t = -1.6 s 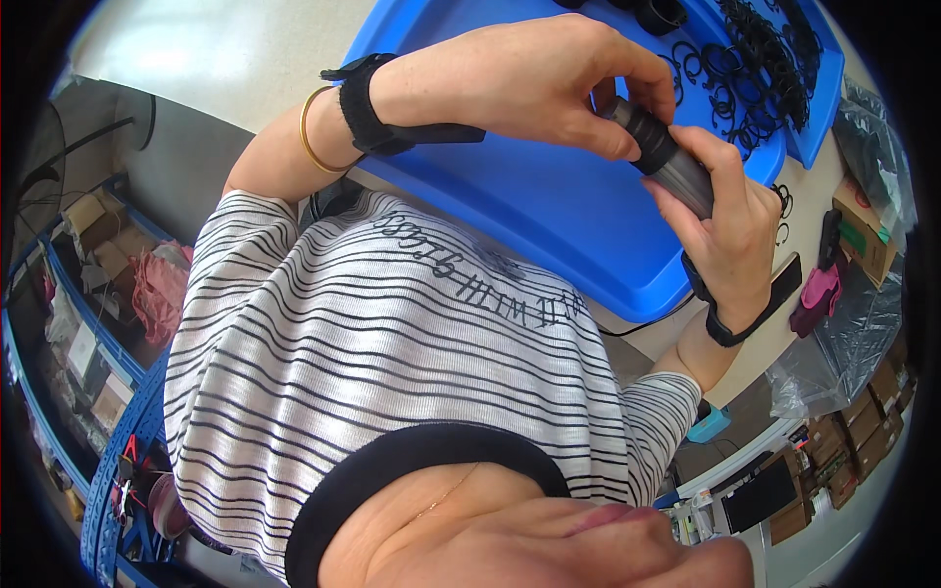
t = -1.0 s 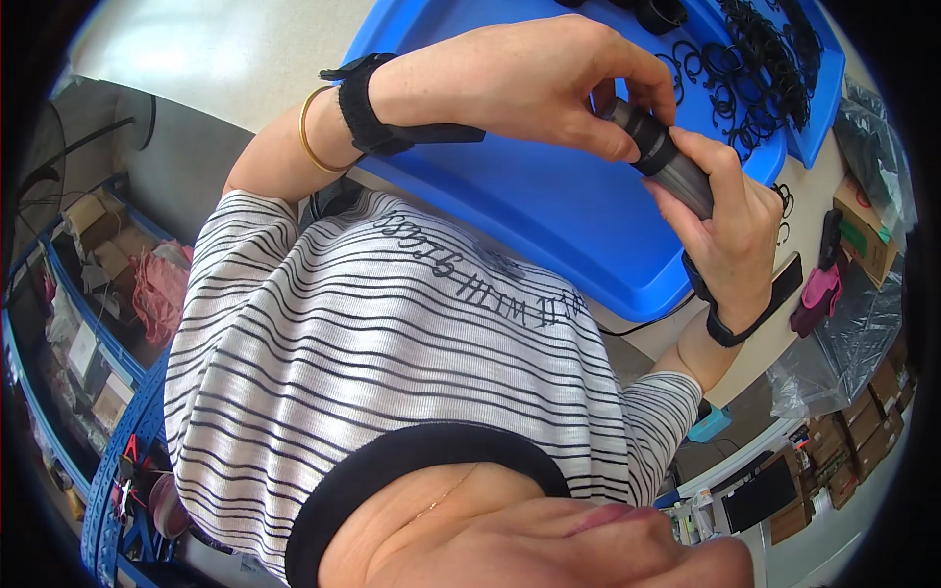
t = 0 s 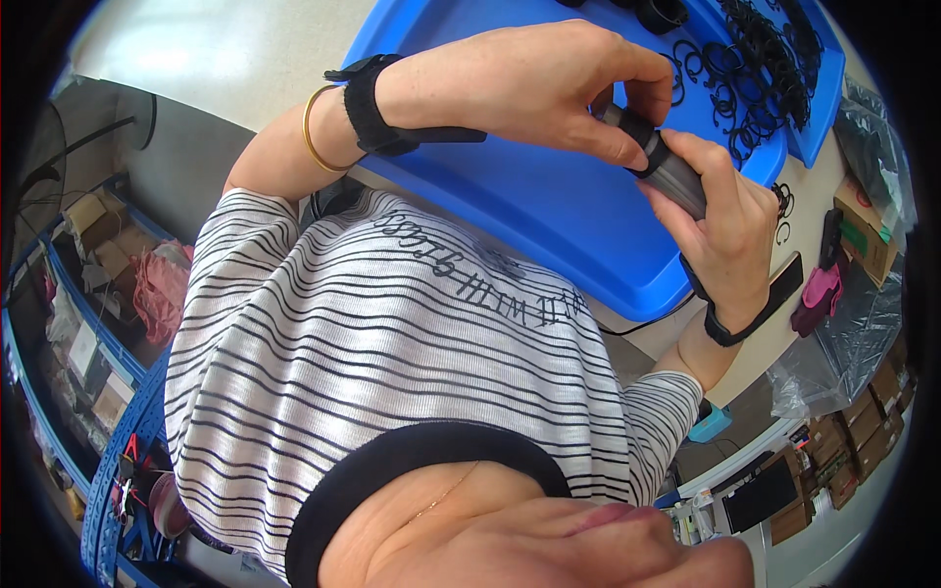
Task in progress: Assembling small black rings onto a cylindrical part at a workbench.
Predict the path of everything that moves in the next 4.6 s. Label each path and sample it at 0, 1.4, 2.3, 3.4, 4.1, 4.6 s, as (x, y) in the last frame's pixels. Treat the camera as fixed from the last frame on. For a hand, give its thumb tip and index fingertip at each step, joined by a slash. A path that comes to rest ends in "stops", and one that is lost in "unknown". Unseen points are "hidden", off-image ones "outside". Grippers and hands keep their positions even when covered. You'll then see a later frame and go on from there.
gray cylinder with black end: (659, 162) (661, 159) (660, 161) (662, 161) (687, 137) (673, 106)
left hand: (638, 156)/(648, 117) (633, 157)/(660, 125) (634, 155)/(656, 122) (619, 149)/(645, 118) (634, 108)/(676, 92) (633, 90)/(675, 77)
right hand: (649, 181)/(673, 136) (646, 181)/(682, 136) (648, 183)/(681, 142) (660, 189)/(680, 125) (688, 161)/(709, 123) (679, 123)/(696, 86)

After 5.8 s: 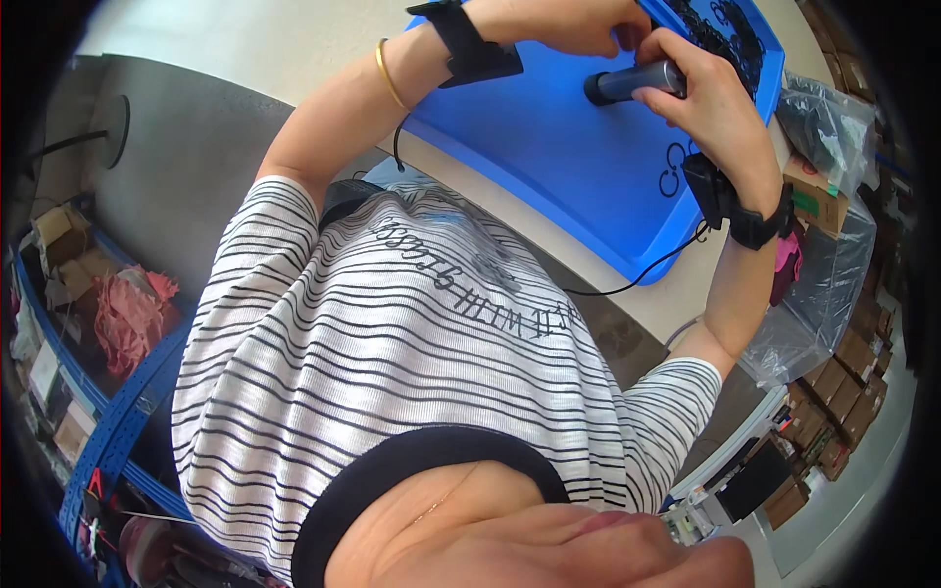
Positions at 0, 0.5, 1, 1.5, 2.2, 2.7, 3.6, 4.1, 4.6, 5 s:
gray cylinder with black end: (632, 82) (637, 59) (649, 56) stops
small black open ring: (676, 154) (676, 154) (676, 154) (676, 154) (669, 165) (702, 147) (736, 145) (724, 134) (724, 1) (726, 11)
left hand: (610, 40)/(631, 45) (615, 12)/(632, 2) (593, 25)/(615, 11) (591, 114)/(628, 96) (607, 133)/(625, 119) (670, 142)/(649, 145) (704, 163)/(726, 130) (681, 155)/(721, 113) (690, 10)/outside (696, 26)/outside
right hand: (645, 93)/(646, 58) (649, 58)/(660, 40) (713, 60)/(720, 43) (667, 181)/(678, 139) (663, 174)/(679, 156) (679, 155)/(689, 117) (724, 152)/(718, 161) (712, 151)/(722, 145) (681, 190)/(702, 170) (686, 183)/(702, 167)

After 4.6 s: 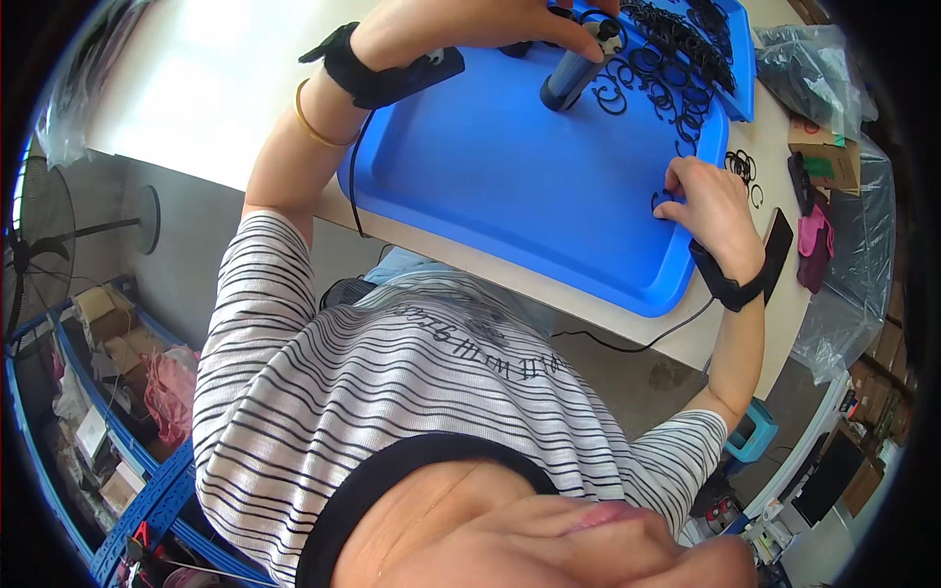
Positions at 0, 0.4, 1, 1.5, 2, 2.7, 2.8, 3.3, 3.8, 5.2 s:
small black open ring: (663, 204) (660, 209) (664, 116) (666, 131) (663, 138) (664, 117) (662, 111) (637, 64) (606, 19) hidden
left hand: (592, 46)/outside (602, 59)/(607, 20) (592, 57)/(588, 19) (629, 120)/(623, 89) (637, 141)/(621, 143) (648, 152)/(690, 100) (642, 145)/(688, 89) (622, 62)/(679, 12) (591, 31)/outside (611, 72)/(627, 37)
right hand: (666, 214)/(679, 187) (666, 205)/(676, 184) (671, 109)/(680, 101) (687, 125)/(684, 111) (697, 119)/(685, 119) (700, 144)/(705, 99) (696, 134)/(701, 79) (715, 96)/(711, 61) (688, 141)/(696, 105) (708, 104)/(698, 93)

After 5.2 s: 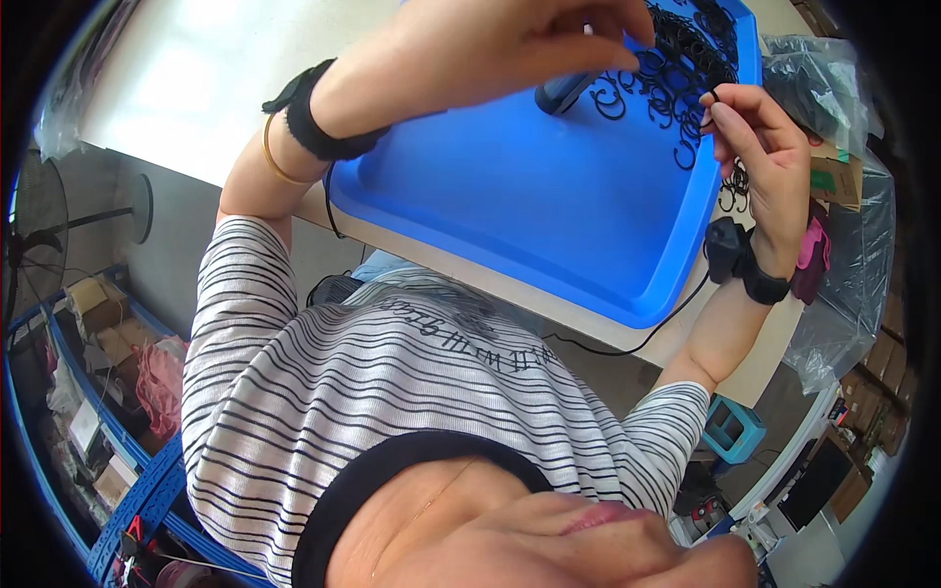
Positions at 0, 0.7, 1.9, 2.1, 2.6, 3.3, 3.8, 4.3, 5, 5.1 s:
small black open ring: (709, 109) (669, 135) (684, 123) (675, 121) (646, 79) (604, 30) (598, 34) hidden hidden hidden
left hand: (620, 68)/(638, 34) (656, 118)/(636, 150) (662, 111)/(660, 95) (650, 121)/(701, 79) (633, 86)/(683, 25) (601, 53)/outside (594, 61)/outside (615, 63)/(648, 5) (625, 69)/(647, 22) (623, 65)/(644, 20)
right hand: (716, 108)/(705, 95) (704, 128)/(689, 95) (705, 144)/(713, 104) (701, 142)/(710, 103) (705, 132)/(700, 83) (691, 135)/(678, 89) (687, 138)/(675, 93) (697, 140)/(705, 121) (700, 141)/(705, 131) (705, 130)/(710, 123)

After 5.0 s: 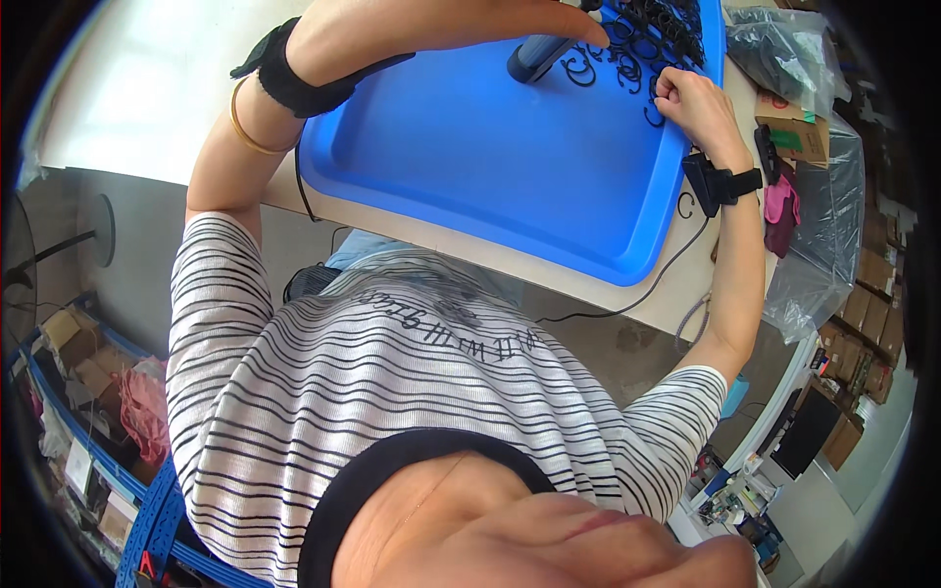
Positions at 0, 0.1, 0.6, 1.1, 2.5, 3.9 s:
small black open ring: hidden (673, 83) (708, 40) (653, 66) (639, 53) (581, 11)
left hand: (594, 34)/outside (591, 31)/outside (604, 13)/outside (627, 38)/(637, 27) (617, 84)/(679, 29) (574, 22)/outside
right hand: (665, 105)/(670, 95) (671, 94)/(676, 87) (723, 47)/(719, 36) (685, 71)/(676, 24) (671, 59)/(648, 65) (600, 106)/(608, 100)

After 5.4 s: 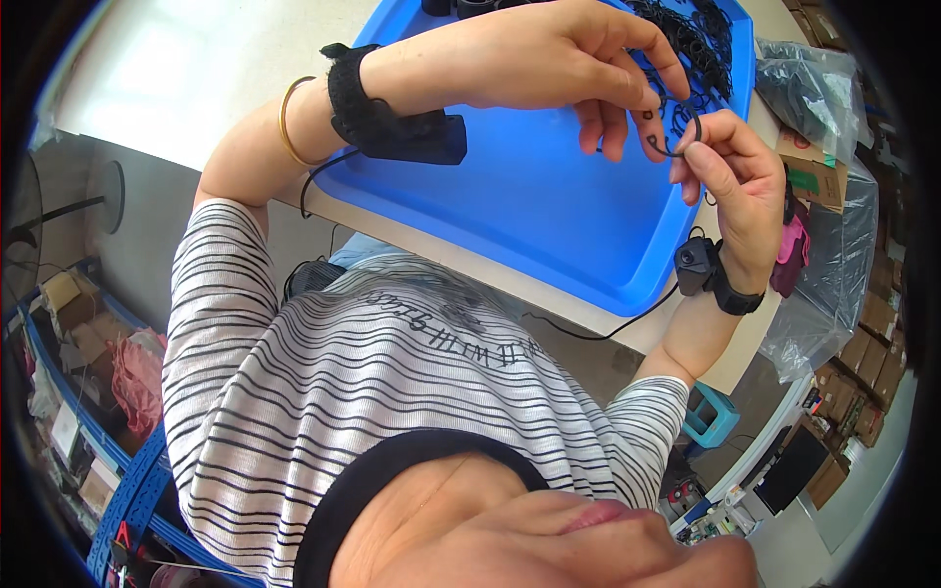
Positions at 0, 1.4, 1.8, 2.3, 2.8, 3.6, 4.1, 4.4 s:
small black open ring: (672, 129) (667, 119) (665, 122) (653, 120) (664, 123) (657, 122) (663, 134) (661, 135)
left hand: (662, 91)/(676, 96) (650, 121)/(640, 106) (643, 125)/(650, 98) (636, 119)/(634, 98) (641, 114)/(650, 100) (644, 126)/(633, 123) (614, 133)/(633, 120) (601, 132)/(638, 124)
right hand: (689, 145)/(678, 141) (690, 121)/(687, 118) (685, 120)/(680, 120) (676, 113)/(667, 127) (699, 118)/(678, 130) (676, 123)/(664, 134) (682, 121)/(669, 147) (681, 117)/(668, 147)

